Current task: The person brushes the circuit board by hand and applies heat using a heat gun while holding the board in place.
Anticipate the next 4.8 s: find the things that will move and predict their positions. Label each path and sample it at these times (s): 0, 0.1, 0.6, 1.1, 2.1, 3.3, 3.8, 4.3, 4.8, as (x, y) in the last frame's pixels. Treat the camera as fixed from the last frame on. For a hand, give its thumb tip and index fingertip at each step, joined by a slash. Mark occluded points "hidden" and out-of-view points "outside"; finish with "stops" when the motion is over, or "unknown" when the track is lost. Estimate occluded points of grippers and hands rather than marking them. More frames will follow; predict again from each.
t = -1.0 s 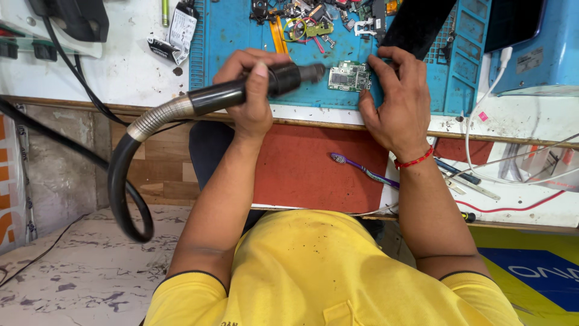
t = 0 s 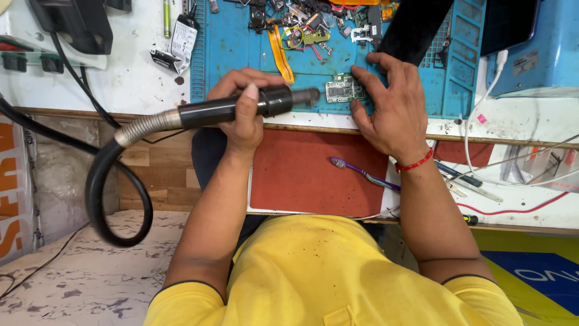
black heat gun with hose: (235, 108) (236, 106) (237, 109) (241, 111) (240, 107) (240, 107) (241, 108) (243, 110) (247, 110)
left hand: (252, 87)/(262, 87) (252, 85)/(261, 85) (256, 89)/(264, 89) (261, 94)/(268, 92) (256, 85)/(262, 84) (258, 87)/(266, 85) (259, 88)/(268, 87) (265, 91)/(270, 88) (270, 94)/(274, 89)

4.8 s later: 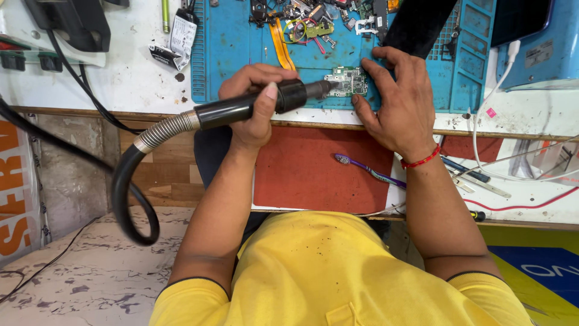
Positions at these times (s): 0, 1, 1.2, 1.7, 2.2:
left hand: (272, 89)/(276, 84) (258, 75)/(265, 74) (263, 82)/(271, 80) (257, 77)/(263, 75) (257, 77)/(264, 74)

